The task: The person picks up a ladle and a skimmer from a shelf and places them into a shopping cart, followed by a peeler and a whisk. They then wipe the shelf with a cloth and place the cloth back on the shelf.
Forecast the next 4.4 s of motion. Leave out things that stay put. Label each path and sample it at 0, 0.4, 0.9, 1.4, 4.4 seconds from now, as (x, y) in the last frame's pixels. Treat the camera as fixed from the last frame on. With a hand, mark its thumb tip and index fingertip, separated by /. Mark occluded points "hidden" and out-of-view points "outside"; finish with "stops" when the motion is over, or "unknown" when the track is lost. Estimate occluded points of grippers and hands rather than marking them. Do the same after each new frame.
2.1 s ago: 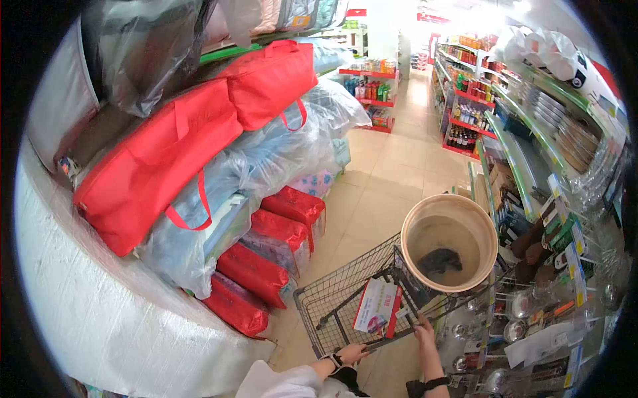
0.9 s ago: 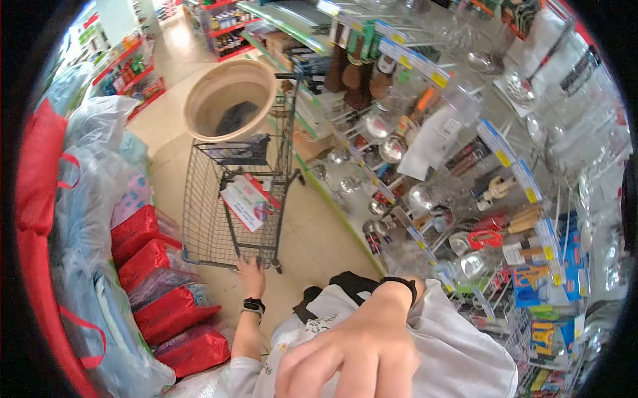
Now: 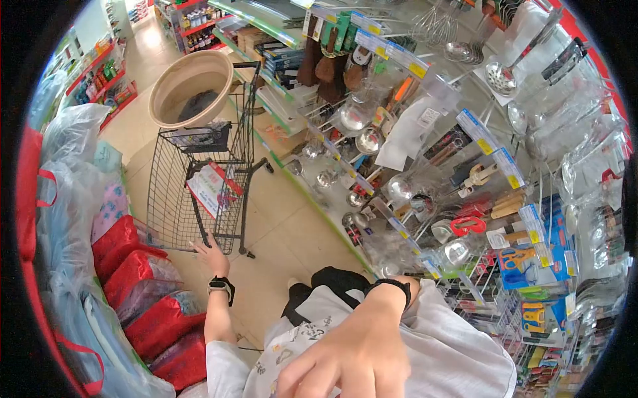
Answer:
wire shopping cart: (202, 184) (202, 182) (203, 179) (260, 101) (260, 101)
left hand: (218, 255)/(208, 234) (217, 251)/(205, 226) (224, 256)/(208, 236) (230, 269)/(217, 254) (336, 160)/(340, 153)
right hand: outside outside outside (326, 335)/(305, 331) (542, 187)/(574, 175)

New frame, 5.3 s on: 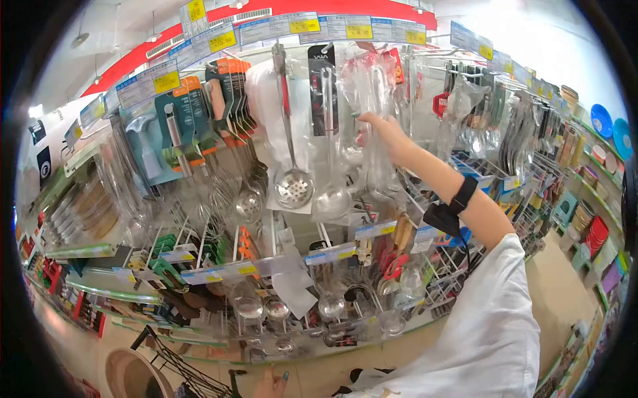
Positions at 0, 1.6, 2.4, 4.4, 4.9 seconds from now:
bunch of plastic-wrapped steel ladles: (375, 139) hidden outside outside hidden

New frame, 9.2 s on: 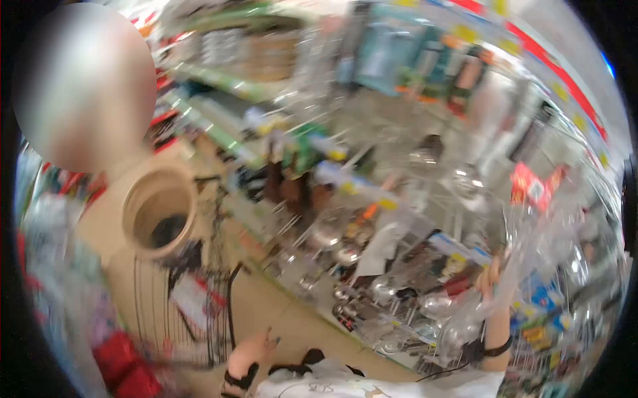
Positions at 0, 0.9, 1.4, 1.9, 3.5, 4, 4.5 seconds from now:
bunch of plastic-wrapped steel ladles: (503, 269) (145, 311) (180, 351) (190, 348) hidden hidden hidden
steel ladle with black card: (518, 154) (518, 154) (518, 154) (518, 154) (518, 154) (516, 165) (553, 200)
left hand: (277, 343)/(268, 331) outside outside outside unknown
right hand: (512, 261)/(496, 260) (147, 303)/(148, 299) (181, 350)/(181, 345) (191, 352)/(188, 344) unknown

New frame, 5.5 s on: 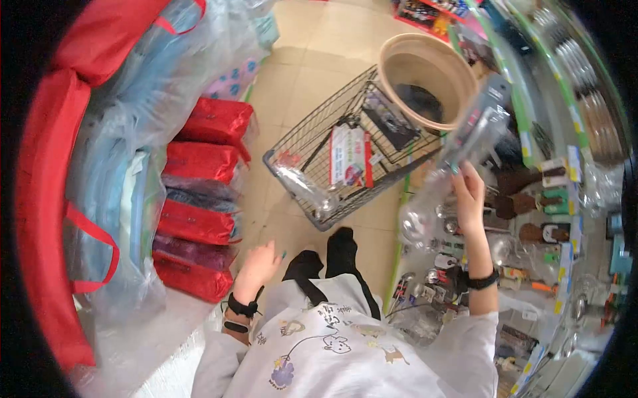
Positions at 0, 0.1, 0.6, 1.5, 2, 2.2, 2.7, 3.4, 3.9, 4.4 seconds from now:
steel ladle with black card: (454, 164) (403, 134) (343, 159) (331, 163) (334, 170) (334, 170) (334, 170) hidden hidden hidden
left hand: (281, 257)/(274, 242) (269, 262)/(260, 247) (268, 276)/(252, 257) (261, 256)/(259, 222) (252, 245)/(262, 220) (253, 255)/(271, 233) (324, 266)/(328, 246) (374, 320)/(384, 306) (390, 351)/(400, 340) (400, 373)/(409, 362)
right hand: (455, 169)/(455, 180) (403, 140)/(405, 146) (346, 159)/(347, 156) (336, 162)/(339, 161) (371, 185)/(368, 188) (389, 240)/(384, 242) (401, 333)/(401, 328) (399, 385)/(414, 391) outside outside

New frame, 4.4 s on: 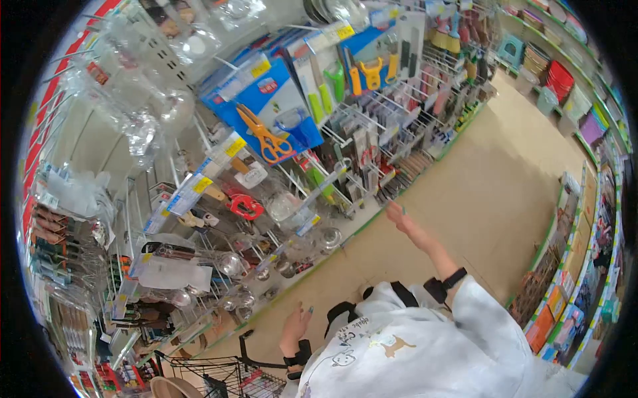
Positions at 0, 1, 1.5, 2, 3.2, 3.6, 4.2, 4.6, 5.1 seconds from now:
bunch of steel skimmers in white wrap: (80, 199) (80, 199) hidden hidden (77, 195) (76, 211) (77, 237) (106, 268) (142, 283)
left hand: (310, 311)/(298, 302) (280, 345)/(271, 340) unknown
right hand: (401, 215)/(392, 203) (159, 280)/(120, 214) unknown

